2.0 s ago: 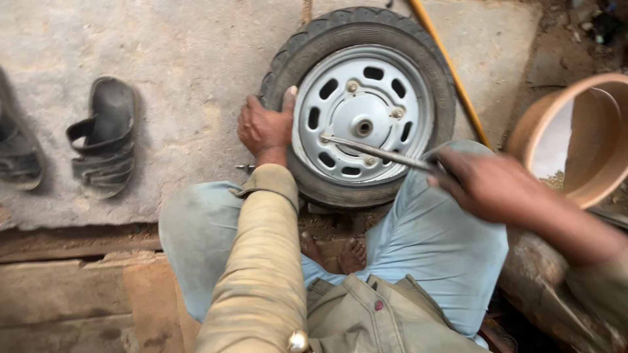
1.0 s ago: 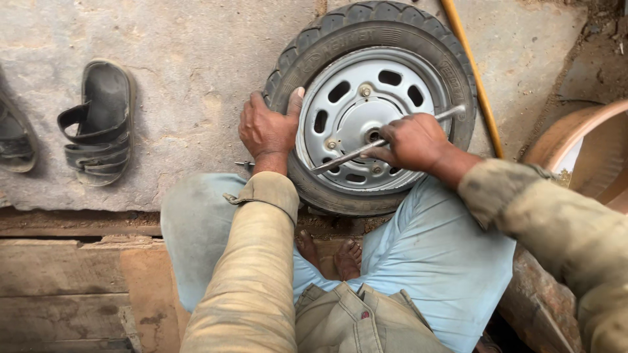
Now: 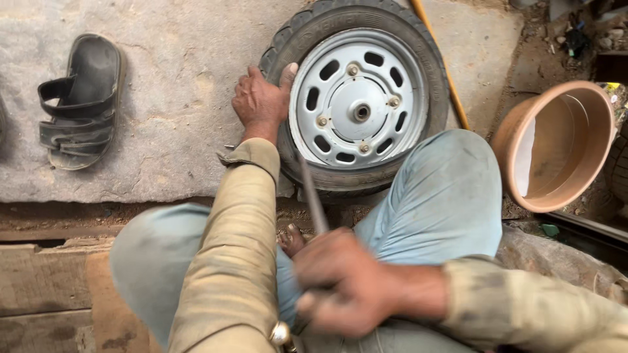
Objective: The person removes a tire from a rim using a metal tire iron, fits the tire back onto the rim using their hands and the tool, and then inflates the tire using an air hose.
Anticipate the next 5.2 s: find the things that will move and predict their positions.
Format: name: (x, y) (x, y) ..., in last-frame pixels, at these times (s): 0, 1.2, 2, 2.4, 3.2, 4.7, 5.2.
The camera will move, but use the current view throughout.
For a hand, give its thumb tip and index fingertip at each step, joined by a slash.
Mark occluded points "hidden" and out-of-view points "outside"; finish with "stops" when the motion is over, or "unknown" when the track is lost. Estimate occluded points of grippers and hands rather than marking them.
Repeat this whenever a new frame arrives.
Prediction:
scooter wheel with black tire and silver rim: (356, 98) (370, 112) (369, 106) (365, 120) (364, 109) (361, 103) (359, 105)
metal tire iron: (319, 221) (292, 205) (317, 218) outside (540, 1) (380, 115) (371, 119)
left hand: (296, 65)/(253, 73) (314, 99)/(266, 80) (305, 81)/(265, 83) (303, 90)/(263, 91) stops
right hand: (306, 307)/(329, 293) (262, 302)/(280, 288) (329, 312)/(320, 300) (522, 62)/(506, 46) outside (439, 57)/(419, 67) (441, 70)/(410, 83)

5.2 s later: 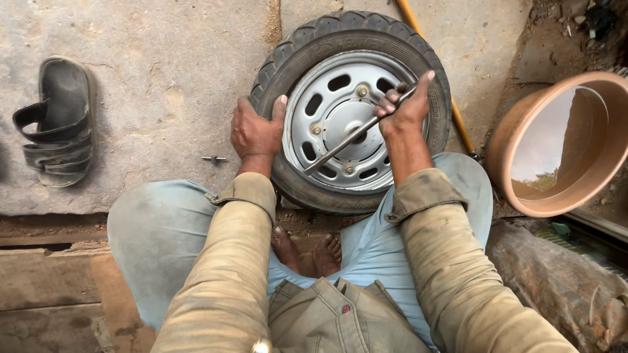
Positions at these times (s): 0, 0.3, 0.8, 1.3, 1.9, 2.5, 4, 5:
scooter wheel with black tire and silver rim: (351, 115) (351, 117) (355, 117) (351, 123) (349, 123) (345, 102) (342, 114) (336, 102)
metal tire iron: (365, 127) (371, 149) (329, 205) (275, 256) (275, 253) (260, 193) (369, 222) (359, 95)
left hand: (286, 100)/(249, 102) (288, 101)/(249, 102) (292, 99)/(257, 100) (291, 96)/(254, 92) (294, 77)/(255, 84) (286, 65)/(249, 74) (277, 89)/(239, 88) (271, 86)/(232, 87)
right hand: (441, 75)/(407, 90) (450, 104)/(429, 129) (372, 220)/(352, 228) outside/(271, 335) (273, 292)/(272, 283) (227, 270)/(215, 276) (414, 291)/(412, 264) outside/(415, 30)

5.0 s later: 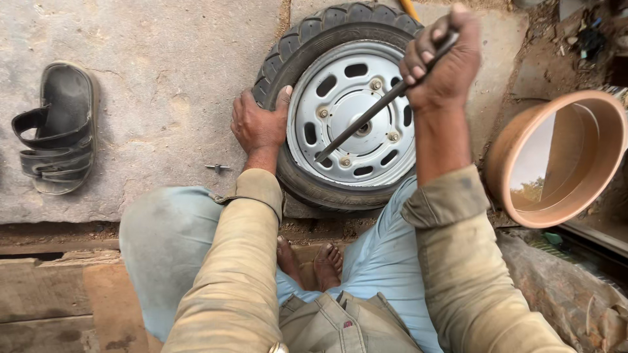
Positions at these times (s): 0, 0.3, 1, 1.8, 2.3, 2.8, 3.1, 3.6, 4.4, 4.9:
scooter wheel with black tire and silver rim: (353, 109) (356, 109) (354, 111) (354, 113) (351, 111) (352, 116) (354, 119) (352, 122) (348, 122) (354, 131)
metal tire iron: (386, 100) (369, 111) (362, 111) (359, 112) (373, 118) (346, 223) (322, 264) (314, 264) (302, 251) (315, 228)
left hand: (291, 91)/(251, 92) (292, 93)/(251, 93) (290, 95)/(249, 95) (290, 95)/(249, 95) (292, 93)/(251, 93) (290, 92)/(253, 92) (291, 91)/(253, 89) (290, 88)/(252, 86) (271, 129)/(234, 126) (266, 131)/(233, 132)
right hand: (463, 9)/(443, 40) (421, 31)/(413, 51) (420, 37)/(395, 50) (401, 62)/(372, 82) (444, 44)/(399, 58) (390, 256)/(391, 274) (318, 342)/(341, 342) (312, 339)/(305, 291) (293, 292)/(304, 273) (314, 248)/(317, 245)

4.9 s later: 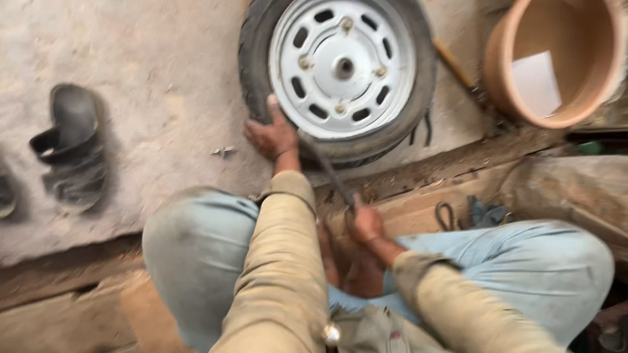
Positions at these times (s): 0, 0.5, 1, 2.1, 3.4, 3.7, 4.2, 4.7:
scooter wheel with black tire and silver rim: (339, 69) (333, 53) (335, 54) (332, 53) (328, 51) (326, 51) (323, 46) (320, 50)
metal tire iron: (339, 186) (408, 3) outside (422, 46) (383, 25) (369, 31) (357, 38) (361, 35)
left hand: (264, 91)/(237, 113) (272, 87)/(250, 107) (272, 86)/(250, 106) (273, 87)/(248, 108) (289, 40)/(253, 36) (271, 44)/(224, 49) (273, 48)/(228, 51) (271, 47)/(223, 51)
right hand: (344, 204)/(347, 203) outside/(382, 41) outside (398, 50)/(412, 61) outside/(378, 3) outside/(364, 22) (359, 6)/(353, 38) (364, 12)/(354, 44)

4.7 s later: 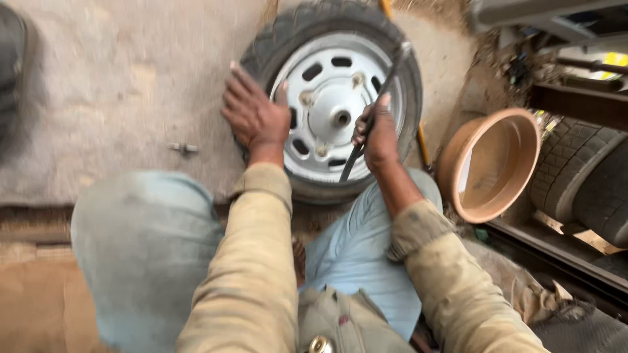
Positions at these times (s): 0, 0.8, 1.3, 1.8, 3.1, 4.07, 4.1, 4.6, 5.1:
scooter wheel with black tire and silver rim: (331, 106) (325, 99) (333, 97) (327, 106) (336, 114) (338, 101) (344, 90) (343, 128) (348, 152)
metal tire iron: (375, 111) (392, 197) (379, 241) (354, 285) outside (474, 279) (485, 274) (417, 352) outside
left hand: (281, 79)/(225, 62) (275, 72)/(228, 49) (278, 66)/(231, 41) (270, 61)/(223, 36) (317, 160)/(287, 126) (322, 184)/(326, 172) (321, 186)/(325, 172) (291, 197)/(283, 170) (342, 231)/(334, 188)
right hand: (388, 93)/(365, 114) (431, 206)/(411, 221) (388, 283)/(376, 283) (354, 329)/(365, 310) outside (464, 220)/(436, 231) (464, 222)/(436, 233) (464, 271)/(433, 276) (461, 279)/(461, 261)

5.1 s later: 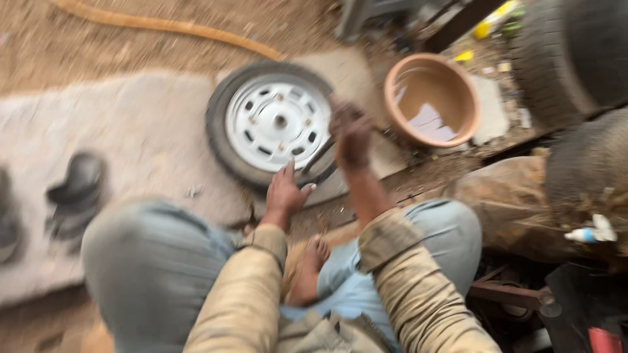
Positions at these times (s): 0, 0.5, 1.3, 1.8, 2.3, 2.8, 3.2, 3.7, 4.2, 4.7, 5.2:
scooter wheel with black tire and silver rim: (276, 126) (280, 126) (263, 110) (268, 112) (276, 111) (277, 117) (276, 113) (277, 125) (276, 62) (259, 118) (273, 126)
metal tire iron: (332, 143) (337, 128) (402, 90) (432, 76) (359, 126) (365, 137) (378, 196) (374, 188) stops
left hand: (312, 186)/(289, 159) (267, 172)/(248, 183) (286, 165)/(258, 142) (303, 183)/(291, 158) (308, 178)/(297, 153) (305, 181)/(297, 156) (298, 178)/(298, 155) (303, 176)/(299, 152) (278, 14)/(269, 19) (211, 168)/(220, 181) (259, 178)/(249, 194)
right hand: (329, 108)/(325, 102) (339, 109)/(335, 130) (386, 75)/(379, 89) (408, 54)/(400, 75) (372, 93)/(368, 111) (352, 128)/(354, 142) (371, 175)/(379, 180) (354, 148)/(340, 160) (368, 115)/(358, 123) (319, 131)/(301, 143) (316, 156)/(319, 167)

